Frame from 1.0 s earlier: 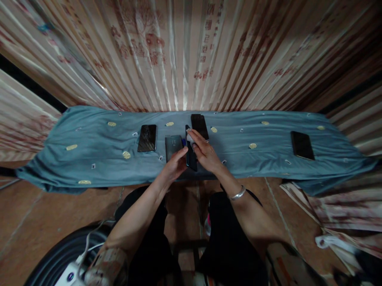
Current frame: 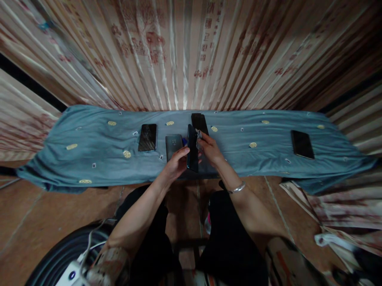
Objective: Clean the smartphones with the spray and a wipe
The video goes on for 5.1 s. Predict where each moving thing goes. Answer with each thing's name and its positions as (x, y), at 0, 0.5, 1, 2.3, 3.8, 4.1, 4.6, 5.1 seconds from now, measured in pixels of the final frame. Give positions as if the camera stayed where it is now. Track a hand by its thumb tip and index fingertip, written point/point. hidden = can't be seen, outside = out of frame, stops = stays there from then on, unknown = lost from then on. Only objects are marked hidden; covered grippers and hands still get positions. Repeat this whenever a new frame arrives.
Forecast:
black smartphone: (192, 148) (187, 144) (185, 145) (166, 137) (192, 153) (192, 155) (195, 155) (191, 151)
crumpled grey-white wipe: (199, 136) (193, 142) (191, 144) (190, 155) (192, 137) (189, 138) (192, 133) (193, 135)
left hand: (192, 148)/(194, 148) (187, 144)/(188, 143) (184, 146)/(186, 143) (168, 139)/(159, 132) (194, 156)/(194, 142) (193, 154)/(194, 141) (195, 156)/(194, 140) (192, 154)/(189, 139)
right hand: (194, 139)/(191, 132) (190, 144)/(186, 140) (187, 146)/(183, 144) (190, 158)/(185, 157) (193, 145)/(186, 133) (194, 145)/(184, 131) (195, 140)/(187, 129) (193, 139)/(188, 130)

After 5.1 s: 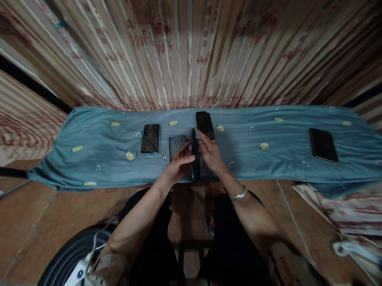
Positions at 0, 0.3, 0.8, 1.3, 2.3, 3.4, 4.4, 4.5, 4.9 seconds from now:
black smartphone: (195, 154) (193, 152) (196, 153) (185, 148) (177, 149) (185, 155) (186, 153) (189, 157) (193, 160)
crumpled grey-white wipe: (198, 136) (193, 137) (195, 135) (184, 143) (181, 147) (186, 142) (182, 146) (183, 143) (190, 137)
left hand: (196, 158)/(193, 141) (193, 153)/(191, 140) (197, 153)/(194, 140) (186, 148)/(184, 138) (177, 152)/(175, 137) (187, 159)/(182, 141) (190, 156)/(181, 139) (193, 160)/(182, 139) (197, 166)/(187, 142)
right hand: (198, 141)/(192, 130) (195, 144)/(188, 130) (197, 143)/(190, 129) (189, 150)/(179, 137) (184, 153)/(174, 142) (186, 147)/(178, 136) (188, 153)/(176, 141) (190, 151)/(177, 139) (193, 143)/(184, 132)

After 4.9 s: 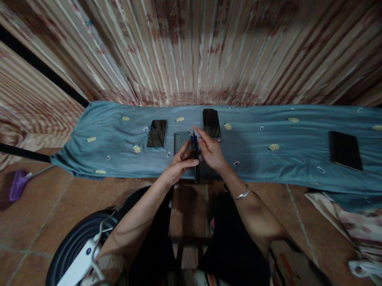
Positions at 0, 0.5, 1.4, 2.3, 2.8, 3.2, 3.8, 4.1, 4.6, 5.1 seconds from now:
black smartphone: (196, 156) (194, 154) (184, 148) (173, 140) (173, 139) (172, 138) (182, 145) (188, 149) (185, 148) (178, 143)
crumpled grey-white wipe: (195, 133) (198, 138) (189, 147) (195, 158) (194, 158) (198, 149) (190, 152) (190, 146) (190, 144) (190, 153)
left hand: (199, 162)/(192, 139) (196, 158)/(187, 137) (185, 149)/(181, 137) (177, 143)/(152, 126) (182, 145)/(147, 123) (177, 142)/(159, 126) (187, 149)/(180, 132) (192, 154)/(184, 134) (188, 152)/(180, 131) (179, 146)/(176, 134)
right hand: (197, 139)/(189, 128) (194, 137)/(189, 134) (187, 148)/(180, 144) (192, 159)/(181, 152) (193, 160)/(183, 157) (199, 154)/(192, 143) (194, 158)/(181, 145) (192, 154)/(182, 141) (191, 151)/(182, 141) (193, 158)/(181, 147)

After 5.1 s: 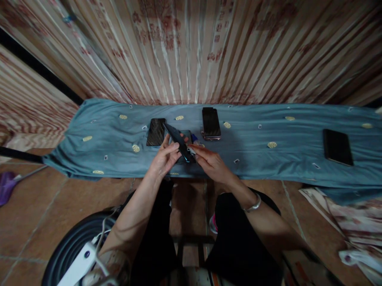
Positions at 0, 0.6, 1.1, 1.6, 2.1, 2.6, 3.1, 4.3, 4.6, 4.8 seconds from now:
black smartphone: (178, 141) (179, 138) (193, 149) (199, 155) (196, 154) (198, 155) (192, 151) (177, 138) (178, 138) (181, 139)
crumpled grey-white wipe: (191, 151) (194, 156) (197, 145) (200, 139) (194, 143) (198, 138) (194, 143) (192, 158) (188, 157) (196, 156)
left hand: (180, 145)/(177, 132) (182, 143)/(175, 130) (195, 153)/(190, 133) (201, 159)/(197, 138) (198, 156)/(194, 138) (201, 160)/(193, 136) (193, 154)/(188, 133) (181, 141)/(168, 128) (182, 140)/(165, 126) (185, 142)/(167, 128)
right hand: (194, 156)/(182, 146) (196, 162)/(184, 151) (198, 152)/(189, 140) (202, 145)/(193, 133) (199, 149)/(187, 136) (201, 144)/(192, 132) (198, 150)/(187, 137) (192, 160)/(182, 155) (191, 160)/(179, 150) (198, 152)/(189, 144)

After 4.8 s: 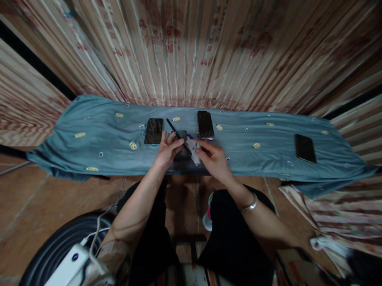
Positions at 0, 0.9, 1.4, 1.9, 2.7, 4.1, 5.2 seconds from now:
black smartphone: (179, 138) (179, 140) (180, 145) (180, 149) (180, 146) (178, 143) (181, 136)
crumpled grey-white wipe: (195, 151) (205, 149) stops
grey-blue smartphone: (181, 148) (181, 148) (181, 148) (181, 148) (177, 136) hidden hidden
left hand: (183, 140)/(165, 127) (183, 142)/(164, 131) (182, 141)/(164, 133) (169, 145)/(164, 136) (169, 158)/(173, 146) (176, 144)/(173, 145) (176, 146)/(171, 137)
right hand: (195, 149)/(187, 141) (188, 155)/(186, 150) (185, 161)/(183, 161) (186, 158)/(191, 158) (183, 156)/(189, 156) (184, 150)/(187, 147) (185, 152)/(192, 157)

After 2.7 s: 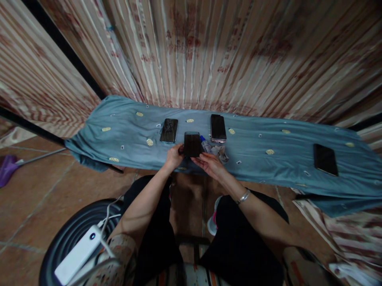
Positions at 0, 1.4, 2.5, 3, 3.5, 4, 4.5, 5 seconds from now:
black smartphone: (192, 145) (191, 142) (195, 133) (210, 148) (220, 149) (209, 127) (210, 126) (214, 126)
left hand: (181, 156)/(186, 145) (189, 143)/(186, 144) (190, 144)/(185, 136) (201, 154)/(199, 146) (211, 155)/(210, 146) (201, 134)/(199, 129) (201, 144)/(200, 137) (207, 142)/(206, 136)
right hand: (195, 154)/(201, 155) (196, 149)/(200, 146) (198, 150)/(204, 156) (221, 133)/(217, 133) (232, 135)/(228, 137) (216, 140)/(213, 138) (215, 139)/(211, 135) (217, 139)/(216, 133)

